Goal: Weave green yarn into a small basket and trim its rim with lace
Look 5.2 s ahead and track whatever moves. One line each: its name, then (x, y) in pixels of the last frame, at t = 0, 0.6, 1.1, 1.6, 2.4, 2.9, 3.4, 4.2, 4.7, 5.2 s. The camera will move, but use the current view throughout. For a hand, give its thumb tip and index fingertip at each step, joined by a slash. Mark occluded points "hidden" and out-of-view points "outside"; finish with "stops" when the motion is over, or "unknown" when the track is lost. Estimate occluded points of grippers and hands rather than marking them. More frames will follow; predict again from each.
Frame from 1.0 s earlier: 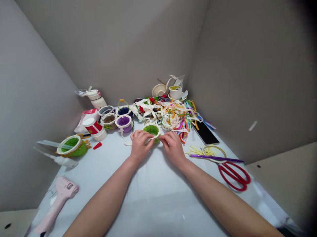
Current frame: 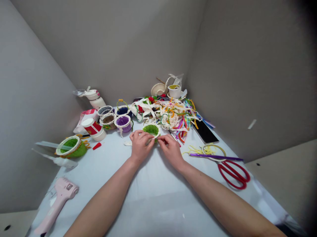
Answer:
white lace strip: (157, 137) (158, 134) (154, 135) (153, 128) (161, 124) (158, 133) (156, 136) (156, 137) stops
right hand: (160, 140)/(158, 140) (160, 133)/(159, 133) (152, 129)/(151, 132) (152, 114)/(153, 117) (165, 108)/(168, 109) (158, 128)/(157, 131) (156, 131)/(155, 135) (157, 132)/(157, 137) (155, 133)/(155, 137) (153, 134)/(153, 139)

